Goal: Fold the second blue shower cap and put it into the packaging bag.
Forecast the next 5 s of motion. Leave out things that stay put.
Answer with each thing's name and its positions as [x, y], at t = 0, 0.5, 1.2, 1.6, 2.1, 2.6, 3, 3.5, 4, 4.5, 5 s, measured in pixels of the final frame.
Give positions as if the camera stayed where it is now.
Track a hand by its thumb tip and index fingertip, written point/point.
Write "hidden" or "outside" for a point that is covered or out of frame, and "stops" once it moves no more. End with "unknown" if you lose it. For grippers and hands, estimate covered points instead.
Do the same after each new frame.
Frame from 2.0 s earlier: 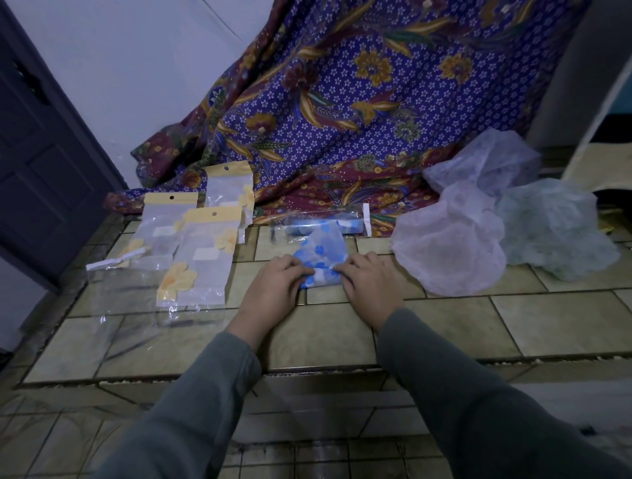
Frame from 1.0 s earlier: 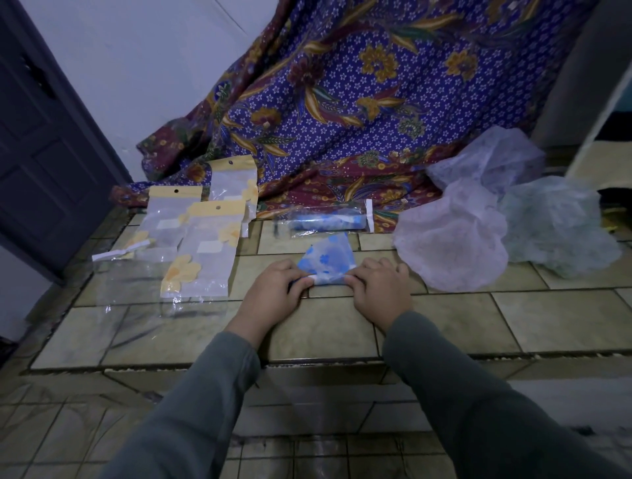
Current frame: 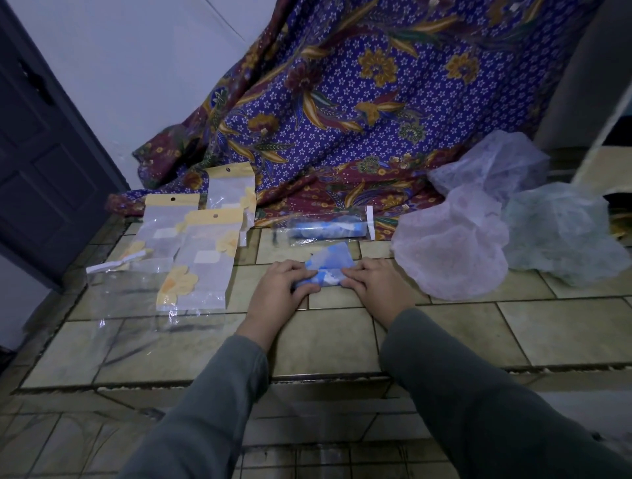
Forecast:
blue patterned shower cap: [327, 267] [330, 273] [332, 270] [330, 270] [331, 269] [333, 272] [328, 273] [313, 257] [292, 249] [335, 188] [328, 249]
yellow-topped packaging bag: [201, 263] [201, 263] [201, 263] [201, 263] [201, 263] [201, 263] [201, 263] [201, 263] [212, 250] [283, 206] [329, 288]
left hand: [317, 286]/[314, 271] [321, 287]/[316, 278] [318, 269]/[314, 265] [327, 285]/[318, 272] [325, 269]/[320, 266] [322, 268]/[320, 266] [320, 266]/[317, 269] [254, 272]/[240, 250] [219, 273]/[222, 272] [249, 216]/[253, 211] [306, 253]/[297, 234]
right hand: [343, 279]/[342, 267] [345, 279]/[343, 274] [345, 263]/[346, 257] [346, 267]/[343, 265] [340, 268]/[342, 262] [340, 263]/[342, 254] [327, 278]/[334, 257] [323, 262]/[335, 274] [298, 256]/[314, 279] [341, 206]/[358, 238] [336, 255]/[352, 280]

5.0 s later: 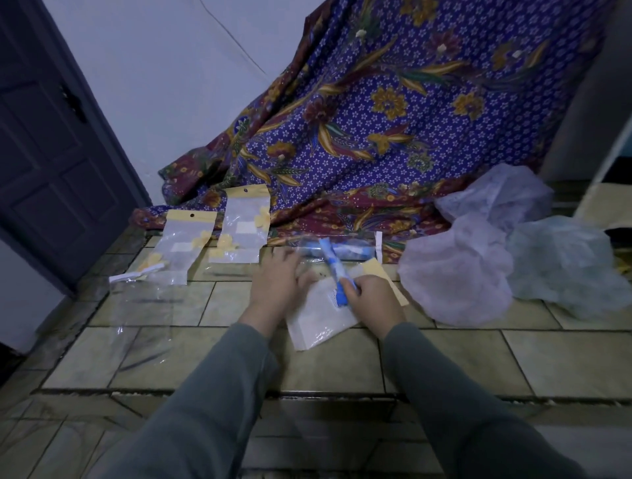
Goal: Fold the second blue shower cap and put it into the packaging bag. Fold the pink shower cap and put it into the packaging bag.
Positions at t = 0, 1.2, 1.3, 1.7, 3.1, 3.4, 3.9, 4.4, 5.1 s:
blue patterned shower cap: [337, 270] [277, 297] [282, 293] [281, 303] hidden hidden hidden hidden hidden
yellow-topped packaging bag: [336, 308] [351, 310] [349, 310] [351, 312] [351, 273] [327, 227] [340, 218] [348, 223] [348, 223]
pink shower cap: [457, 273] [457, 273] [457, 273] [457, 273] [457, 273] [457, 273] [457, 273] [457, 273] [417, 270]
left hand: [315, 273]/[307, 255] [273, 294]/[267, 288] [287, 296]/[285, 285] [279, 314]/[280, 293] [282, 287]/[277, 280] [285, 292]/[277, 283] [287, 292]/[277, 281] [333, 293]/[323, 280] [342, 286]/[333, 265]
right hand: [344, 276]/[358, 301] [315, 300]/[315, 289] [313, 302]/[311, 291] [316, 301]/[316, 289] [334, 248]/[338, 240] [299, 215]/[298, 207] [316, 226]/[318, 213] [379, 287]/[382, 267] [384, 286]/[373, 282]

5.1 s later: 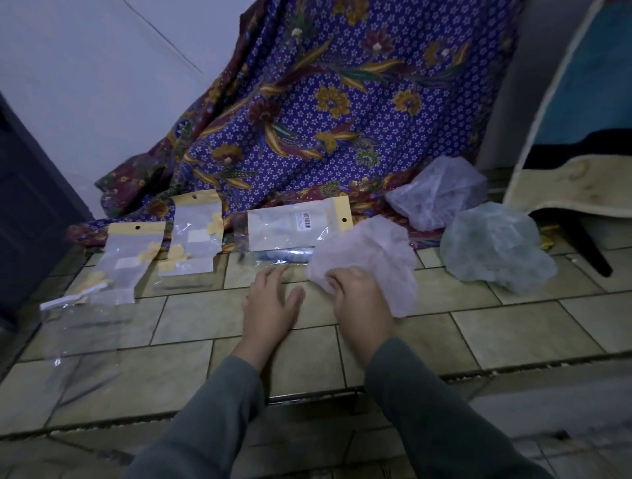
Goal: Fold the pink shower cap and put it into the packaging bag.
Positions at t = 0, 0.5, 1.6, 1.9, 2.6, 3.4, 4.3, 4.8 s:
pink shower cap: [367, 264] [291, 285] [291, 318] [290, 320] [290, 331] [302, 328] [288, 345] [295, 336]
left hand: [299, 287]/[289, 266] [271, 226]/[265, 233] [288, 292]/[266, 295] [277, 286]/[256, 293] [248, 263]/[251, 271] [284, 315]/[265, 279] [270, 284]/[266, 281] [243, 275]/[245, 282]
right hand: [338, 283]/[328, 280] [333, 218]/[326, 221] [295, 269]/[310, 275] [327, 263]/[332, 262] [328, 273]/[326, 279] [310, 302]/[308, 283] [310, 281]/[308, 271] [341, 267]/[341, 267]

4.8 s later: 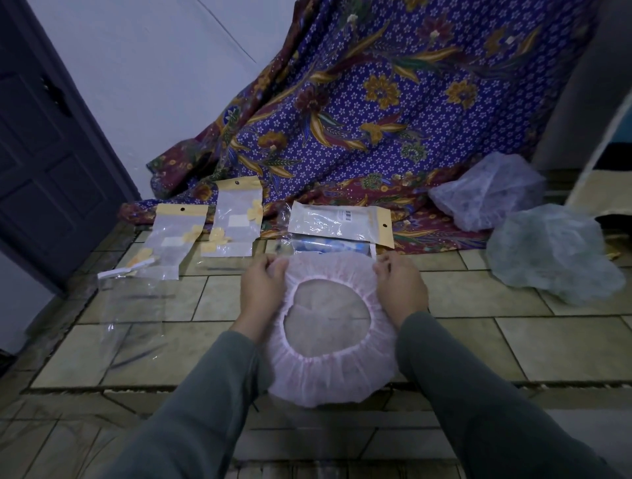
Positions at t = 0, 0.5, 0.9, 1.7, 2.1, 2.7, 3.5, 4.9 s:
pink shower cap: [330, 326] [329, 322] [329, 322] [325, 330] [325, 329] [326, 330] [330, 297] [331, 298]
left hand: [282, 261]/[283, 268] [321, 306]/[303, 274] [318, 303]/[287, 272] [324, 309]/[320, 257] [331, 301]/[312, 265] [315, 334]/[295, 335] [281, 323]/[282, 322] [309, 282]/[306, 272]
right hand: [381, 262]/[380, 262] [344, 294]/[355, 271] [345, 309]/[362, 286] [342, 268]/[350, 252] [331, 292]/[343, 262] [337, 352]/[348, 346] [386, 319]/[399, 333] [359, 268]/[360, 270]

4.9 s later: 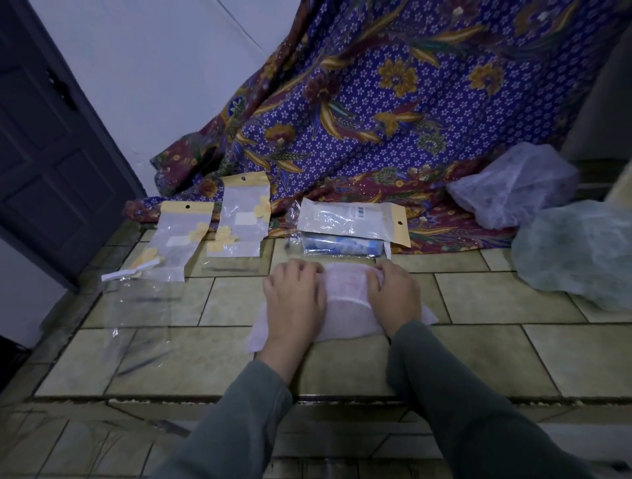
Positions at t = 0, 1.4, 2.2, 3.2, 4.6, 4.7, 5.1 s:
pink shower cap: [344, 301] [363, 321] [386, 290] [382, 274] [375, 274] stops
left hand: [321, 284]/[318, 274] [325, 300]/[332, 298] [350, 303]/[347, 289] [412, 347]/[403, 329] [386, 341]/[388, 325] [387, 341]/[388, 325] [378, 325]/[377, 329]
right hand: [373, 270]/[374, 271] [408, 290]/[402, 278] [392, 322]/[381, 304] [418, 336]/[417, 339] [411, 333]/[414, 329] [409, 328]/[414, 330] [414, 316]/[417, 322]

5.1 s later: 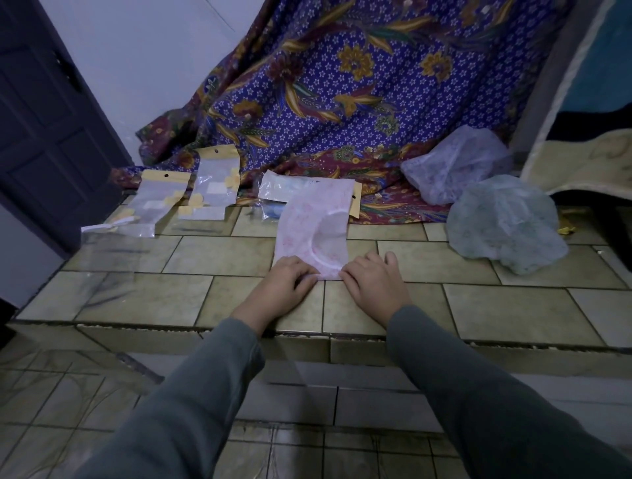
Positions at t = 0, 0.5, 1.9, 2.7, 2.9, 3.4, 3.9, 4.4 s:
pink shower cap: [314, 231] [318, 239] [315, 238] [316, 241] [316, 241] [317, 244] [319, 250] [317, 249]
left hand: [315, 278]/[315, 281] [310, 271]/[308, 274] [308, 285]/[308, 278] [302, 271]/[299, 273] [307, 274]/[302, 267] [305, 291]/[301, 276] [303, 280]/[296, 289] [303, 273]/[297, 278]
right hand: [346, 270]/[351, 278] [345, 265]/[346, 272] [337, 281]/[345, 283] [342, 266]/[345, 274] [341, 271]/[345, 270] [332, 288]/[339, 277] [340, 270]/[342, 277] [341, 267]/[347, 272]

